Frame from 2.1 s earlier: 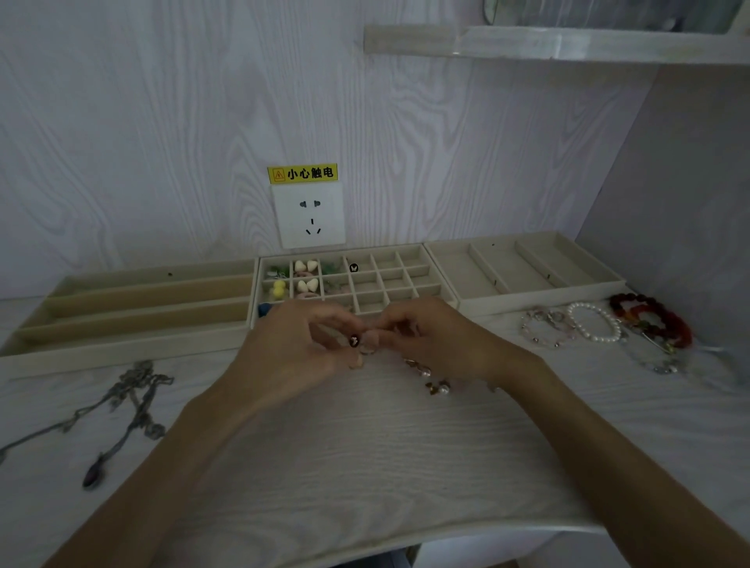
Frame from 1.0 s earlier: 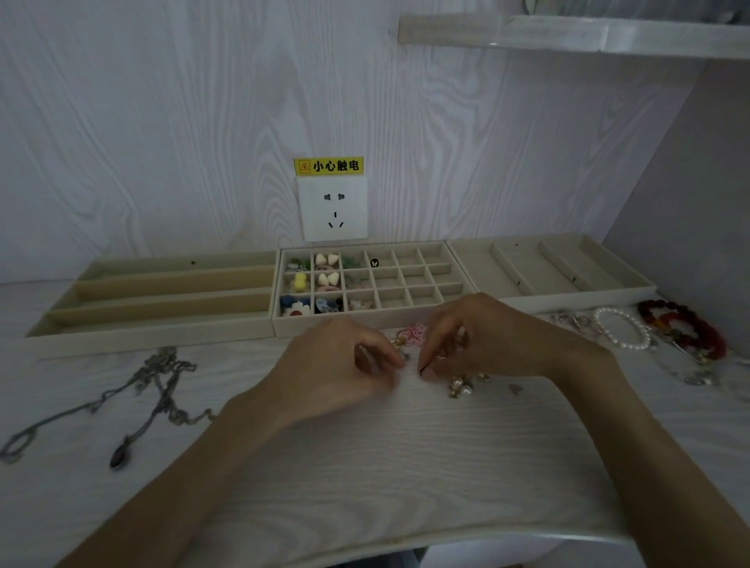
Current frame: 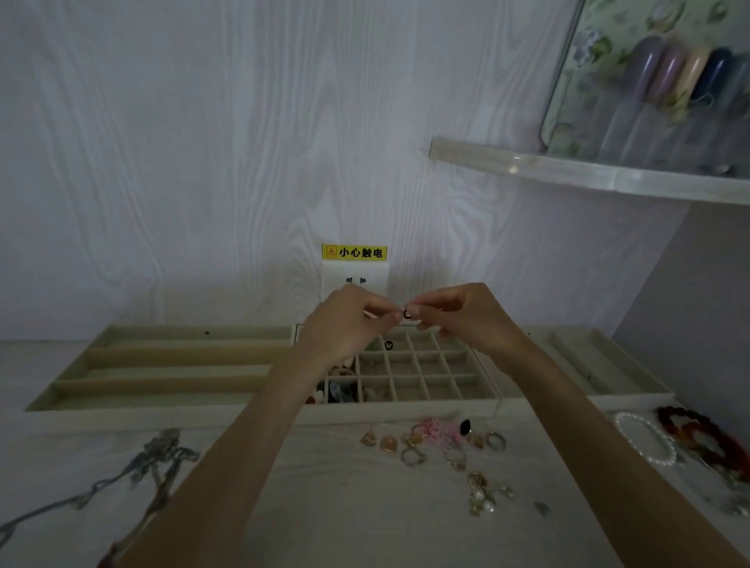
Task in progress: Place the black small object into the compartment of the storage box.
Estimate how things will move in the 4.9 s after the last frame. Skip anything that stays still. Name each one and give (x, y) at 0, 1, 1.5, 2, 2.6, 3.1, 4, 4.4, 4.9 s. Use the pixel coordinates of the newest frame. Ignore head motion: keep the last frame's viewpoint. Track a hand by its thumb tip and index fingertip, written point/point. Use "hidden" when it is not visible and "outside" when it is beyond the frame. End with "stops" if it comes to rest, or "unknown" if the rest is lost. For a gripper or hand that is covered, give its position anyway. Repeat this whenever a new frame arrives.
black round earring with white mark: (408, 314) (395, 346) stops
left hand: (403, 313)/(408, 314) (279, 336)/(282, 331) (340, 292)/(357, 292) (382, 327)/(390, 331) (390, 332)/(384, 340) (396, 330)/(400, 335) (391, 331)/(405, 334) (391, 324)/(390, 333) (391, 330)/(387, 328)
right hand: (410, 308)/(408, 305) (391, 339)/(387, 335) (411, 329)/(399, 329) (416, 335)/(394, 345) (411, 334)/(390, 342) (420, 324)/(398, 327) (416, 326)/(395, 328) (410, 330)/(400, 334) (407, 327)/(396, 326)

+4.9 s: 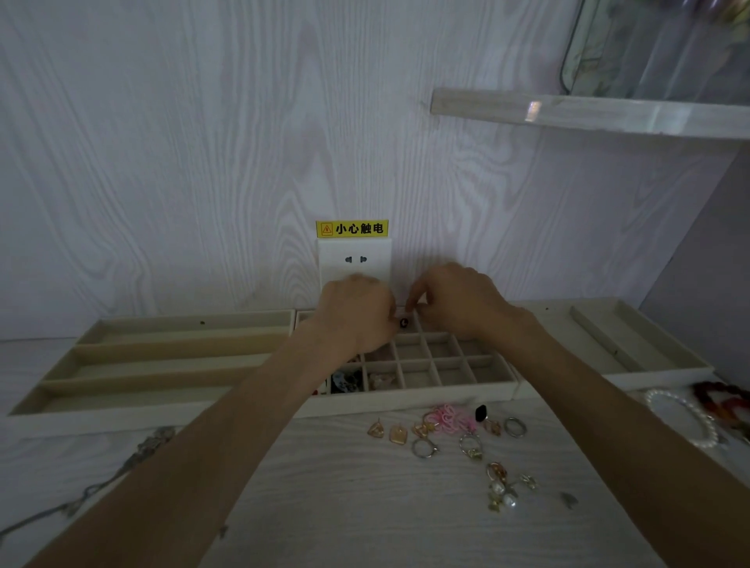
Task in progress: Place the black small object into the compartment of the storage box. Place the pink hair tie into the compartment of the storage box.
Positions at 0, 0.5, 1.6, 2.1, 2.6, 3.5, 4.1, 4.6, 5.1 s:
black oval earring with gold back: (398, 433) (398, 433) (398, 433) (398, 433) (398, 433) (399, 385) (397, 374) (411, 343) (406, 347)
left hand: (397, 310)/(392, 309) (390, 310)/(386, 303) (388, 302)/(388, 298) (395, 316)/(392, 316) (396, 312)/(398, 313) (391, 393)/(409, 383) (399, 377)/(397, 337) (303, 371)/(308, 340) (291, 372)/(296, 338)
right hand: (415, 306)/(403, 306) (403, 314)/(408, 305) (410, 307)/(406, 301) (411, 318)/(409, 315) (434, 322)/(418, 318) (404, 380)/(393, 376) (412, 359)/(408, 355) (410, 335)/(412, 334) (399, 341)/(403, 335)

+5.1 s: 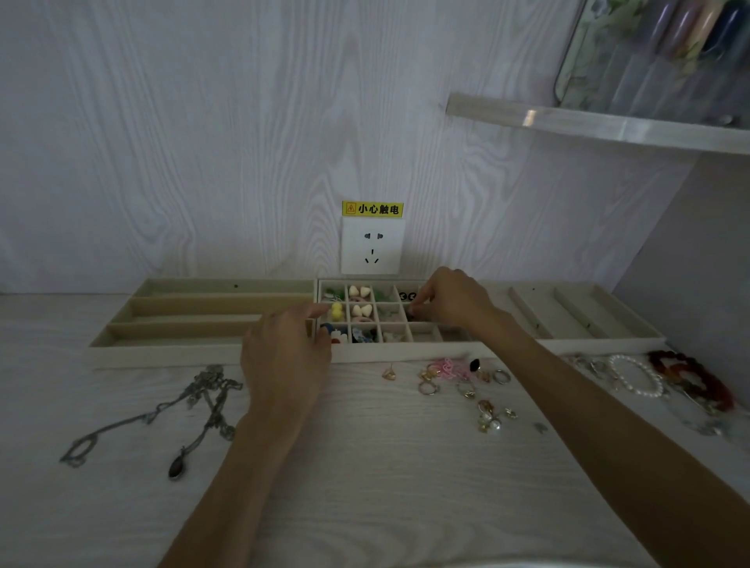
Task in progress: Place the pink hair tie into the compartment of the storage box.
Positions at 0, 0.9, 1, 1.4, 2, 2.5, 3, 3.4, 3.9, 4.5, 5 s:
black oval earring with gold back: (475, 364) (475, 364) (475, 364) (474, 363) (446, 332) (422, 304) (419, 312) stops
left hand: (322, 323)/(326, 297) (337, 323)/(339, 301) (368, 316)/(369, 310) (447, 364)/(452, 364) (448, 334)/(459, 339) (400, 318)/(405, 314) (297, 318)/(302, 337) (301, 316)/(306, 337) (381, 277)/(405, 274) (409, 295)/(413, 294) (410, 294)/(409, 293)
right hand: (407, 308)/(410, 304) (442, 308)/(460, 318) (462, 339)/(487, 343) (467, 352)/(475, 356) (450, 335)/(444, 323) (426, 306)/(426, 305) (418, 304)/(418, 300) (417, 304)/(416, 296) (445, 303)/(421, 306) (451, 309)/(411, 311) (447, 309)/(412, 309)

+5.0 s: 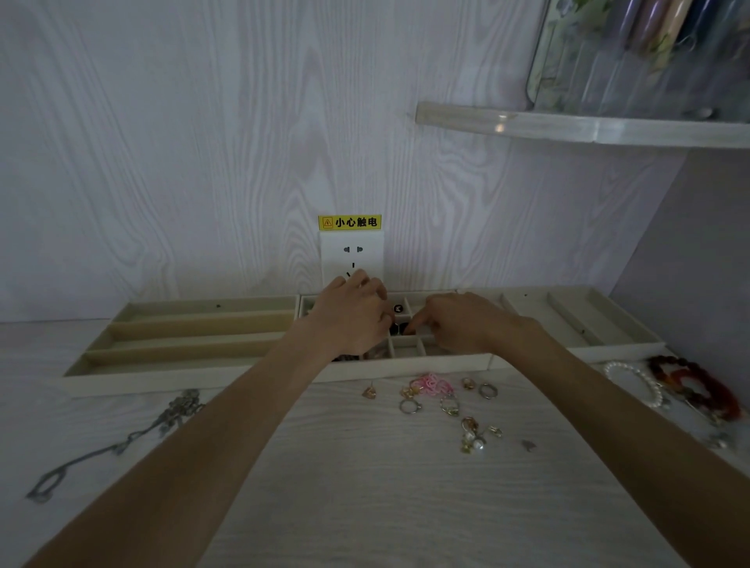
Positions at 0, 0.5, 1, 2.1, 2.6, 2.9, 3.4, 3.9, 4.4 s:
small rose-gold earring: (369, 392) (369, 392) (369, 392) (389, 372) (400, 366) (409, 344) (406, 319) (432, 289) (417, 305)
left hand: (391, 308)/(393, 306) (390, 308)/(399, 309) (344, 342)/(361, 325) (386, 379)/(392, 370) (402, 374)/(412, 376) (405, 354)/(406, 355) (404, 319)/(408, 320) (310, 315)/(315, 307) (293, 325)/(295, 312)
right hand: (431, 321)/(396, 322) (435, 317)/(402, 325) (420, 374)/(403, 360) (385, 363)/(382, 381) (392, 352)/(409, 382) (412, 343)/(409, 338) (407, 318)/(409, 313) (430, 283)/(435, 282) (415, 304)/(419, 300)

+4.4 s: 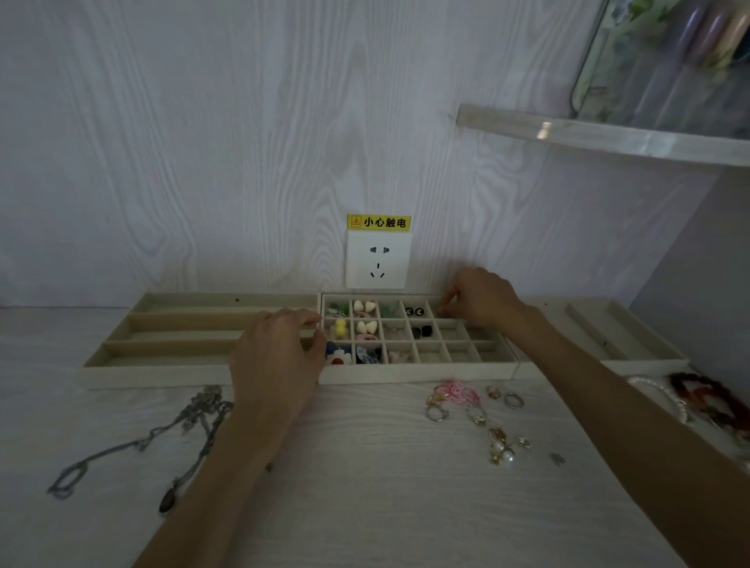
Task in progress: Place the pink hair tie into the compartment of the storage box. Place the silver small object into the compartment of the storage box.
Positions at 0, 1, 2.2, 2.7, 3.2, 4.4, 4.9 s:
small gold and black earring: (497, 433) (497, 433) (497, 433) (497, 433) (506, 398) (498, 364) (466, 306)
small pale gold earring: (479, 419) (479, 419) (476, 393) (464, 385) (450, 421) stops
left hand: (319, 325)/(320, 311) (348, 334)/(354, 321) (481, 385)/(487, 392) (467, 388)/(469, 382) (467, 396)/(473, 392) (491, 363)/(492, 352) (476, 298)/(464, 284)
right hand: (437, 308)/(440, 305) (469, 329)/(471, 328) (501, 398)/(490, 393) (512, 394)/(502, 389) (501, 395)/(498, 387) (503, 352)/(475, 350) (467, 306)/(457, 295)

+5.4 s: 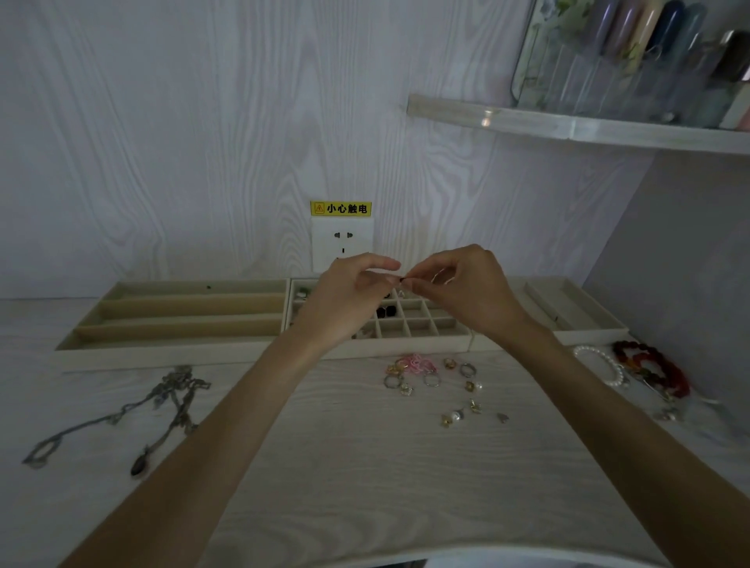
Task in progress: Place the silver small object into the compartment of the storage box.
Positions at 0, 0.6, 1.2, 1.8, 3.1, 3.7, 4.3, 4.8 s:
small gold and black earring: (402, 280) (386, 329) stops
small silver pearl earring: (473, 406) (473, 406) (473, 406) (473, 406) (456, 367) (411, 326) (412, 310) (407, 310)
left hand: (393, 274)/(404, 264) (344, 334)/(355, 320) (347, 340)/(359, 330) (376, 350)/(390, 340) (439, 375)/(450, 365) (411, 328)/(418, 328) (331, 318)/(332, 315) (335, 324)/(337, 324)
right hand: (403, 281)/(403, 278) (384, 328)/(391, 329) (385, 328)/(388, 328) (450, 359)/(442, 355) (466, 364)/(461, 362) (421, 321)/(415, 316) (413, 303)/(413, 302) (405, 306)/(407, 306)

